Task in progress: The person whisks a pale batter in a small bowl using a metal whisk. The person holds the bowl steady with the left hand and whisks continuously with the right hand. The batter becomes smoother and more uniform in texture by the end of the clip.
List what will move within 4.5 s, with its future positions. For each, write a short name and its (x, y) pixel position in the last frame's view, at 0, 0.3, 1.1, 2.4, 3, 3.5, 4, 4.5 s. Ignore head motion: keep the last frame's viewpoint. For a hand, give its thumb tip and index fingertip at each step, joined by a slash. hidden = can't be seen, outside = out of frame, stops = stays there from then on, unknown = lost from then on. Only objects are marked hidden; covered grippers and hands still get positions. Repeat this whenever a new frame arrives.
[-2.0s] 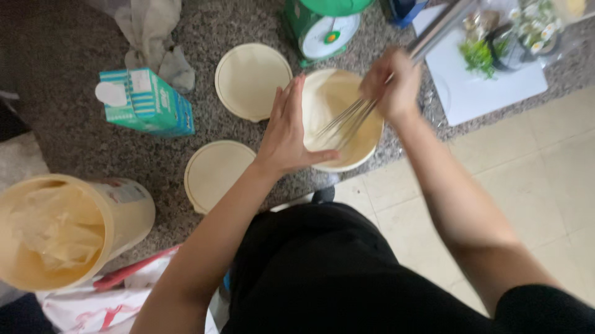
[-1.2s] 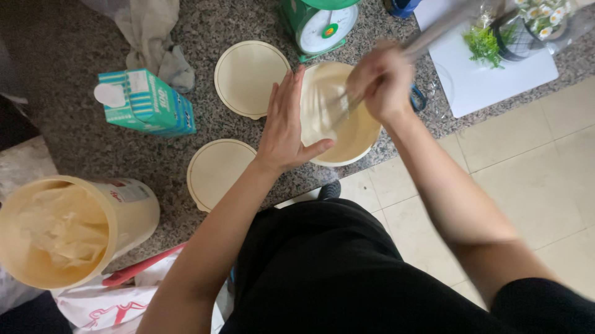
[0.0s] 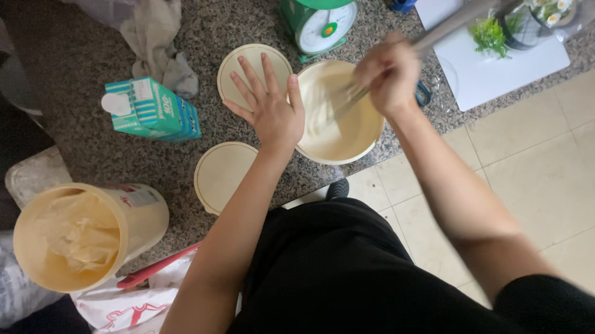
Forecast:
metal whisk: (395, 61) (384, 57) (389, 50) (401, 43) (399, 48) (405, 44) (395, 43) (381, 50)
left hand: (294, 78)/(262, 54) (292, 78)/(260, 56) (292, 77)/(255, 57) (287, 76)/(251, 59) (287, 77)/(252, 58) (287, 79)/(253, 60) (288, 75)/(253, 56) (291, 75)/(256, 55)
right hand: (384, 42)/(391, 62) (379, 34)/(387, 53) (377, 27)/(378, 47) (397, 24)/(393, 46) (395, 20)/(393, 45) (396, 27)/(387, 45) (384, 25)/(388, 43) (376, 23)/(376, 47)

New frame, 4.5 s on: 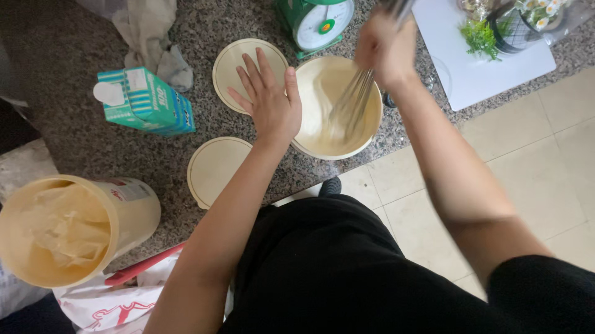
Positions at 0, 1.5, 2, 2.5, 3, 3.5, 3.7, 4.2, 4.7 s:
metal whisk: (382, 46) (398, 48) (471, 48) (435, 58) (394, 81) (382, 105) (357, 104) (404, 70) (383, 54)
small cream mixing bowl: (334, 108) (334, 108) (332, 107) (333, 107) (331, 105) (327, 100) (323, 100) (330, 104) (332, 106)
left hand: (292, 71)/(256, 50) (291, 71)/(257, 49) (292, 70)/(258, 50) (290, 70)/(257, 52) (290, 72)/(262, 58) (284, 70)/(263, 56) (282, 70)/(265, 57) (279, 70)/(259, 58) (280, 73)/(262, 61)
right hand: (377, 20)/(377, 43) (394, 21)/(390, 41) outside/(495, 37) (425, 37)/(435, 59) (377, 74)/(385, 81) (368, 92)/(372, 109) (341, 90)/(349, 108) (395, 49)/(392, 69) (376, 30)/(375, 54)

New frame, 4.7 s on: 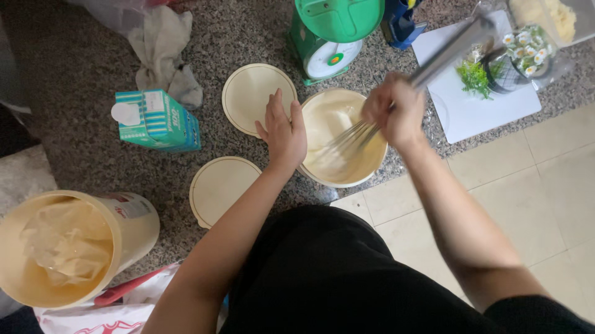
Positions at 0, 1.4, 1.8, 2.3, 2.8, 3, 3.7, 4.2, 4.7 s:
metal whisk: (395, 100) (424, 80) (400, 92) (429, 77) (392, 93) (429, 82) (439, 86) (418, 92) (442, 90)
right hand: (391, 80)/(388, 99) (420, 54)/(416, 74) (397, 67)/(403, 84) (431, 55)/(427, 77) (393, 69)/(390, 85) (428, 60)/(422, 83) (434, 66)/(428, 87) (415, 69)/(412, 90) (440, 69)/(430, 90)

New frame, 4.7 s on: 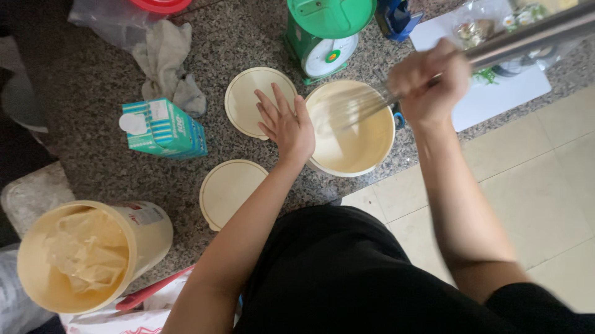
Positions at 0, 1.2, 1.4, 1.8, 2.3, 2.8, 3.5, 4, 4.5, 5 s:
metal whisk: (437, 74) (425, 79) (424, 92) (413, 98) (445, 107) (405, 108) (412, 95) (436, 88) (437, 73) (418, 80)
small cream mixing bowl: (348, 128) (344, 125) (344, 126) (352, 143) (353, 140) (352, 140) (349, 134) (348, 125) (348, 121) (350, 120)
left hand: (301, 97)/(272, 83) (301, 98)/(290, 83) (301, 103)/(302, 92) (307, 149)/(296, 129) (314, 92)/(296, 80) (309, 91)/(282, 78) (326, 92)/(285, 73) (321, 84)/(280, 72) stops
right hand: (433, 53)/(425, 75) (412, 65)/(417, 79) (412, 76)/(420, 91) (397, 86)/(402, 93) (437, 92)/(431, 116) (408, 87)/(399, 108) (401, 81)/(404, 103) (432, 68)/(419, 84) (425, 63)/(424, 78) (405, 63)/(409, 83)

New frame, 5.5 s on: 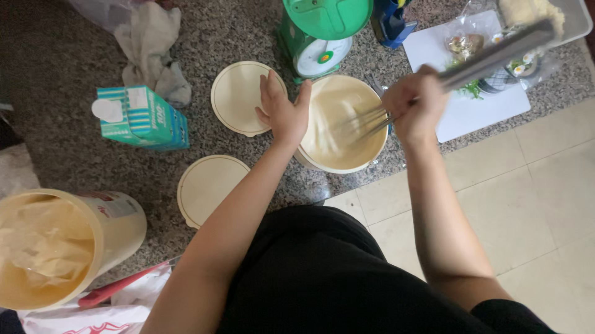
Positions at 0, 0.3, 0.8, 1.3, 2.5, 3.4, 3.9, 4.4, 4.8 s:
metal whisk: (423, 93) (476, 86) (411, 99) (409, 90) (411, 81) (438, 90) (421, 114) (344, 69) (433, 85)
small cream mixing bowl: (340, 123) (340, 123) (341, 123) (338, 126) (340, 122) (336, 129) (337, 127) (351, 140) (341, 133)
left hand: (310, 84)/(270, 70) (309, 84)/(269, 72) (309, 83)/(270, 73) (310, 85)/(274, 76) (308, 85)/(273, 76) (294, 106)/(288, 99) (296, 107)/(298, 100) (310, 145)/(311, 119) (319, 174)/(301, 161)
right hand: (422, 76)/(415, 94) (508, 56)/(486, 88) (393, 91)/(396, 93) (409, 68)/(404, 89) (417, 56)/(412, 76) (429, 70)/(428, 95) (408, 89)/(411, 106) (322, 54)/(327, 70) (440, 56)/(429, 72)

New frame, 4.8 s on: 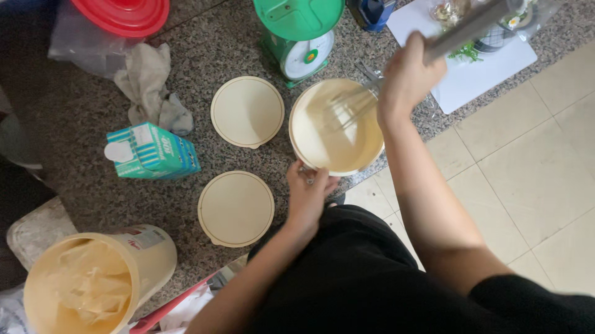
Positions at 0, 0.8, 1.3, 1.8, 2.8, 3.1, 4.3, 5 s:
metal whisk: (414, 63) (348, 71) (386, 66) (370, 82) (391, 78) (358, 80) (409, 90) (375, 94)
small cream mixing bowl: (337, 127) (339, 136) (328, 129) (322, 132) (328, 133) (325, 133) (331, 138) (334, 138)
left hand: (323, 170)/(304, 161) (304, 105)/(310, 101) (318, 170)/(303, 164) (300, 93)/(300, 97) (301, 158)/(290, 152) (297, 103)/(298, 108) (296, 95)/(291, 88) (302, 99)/(268, 76)
right hand: (415, 34)/(408, 51) (330, 55)/(338, 74) (384, 40)/(382, 54) (350, 65)/(361, 87) (380, 53)/(387, 76) (338, 67)/(353, 84) (405, 69)/(401, 96) (367, 77)/(378, 95)

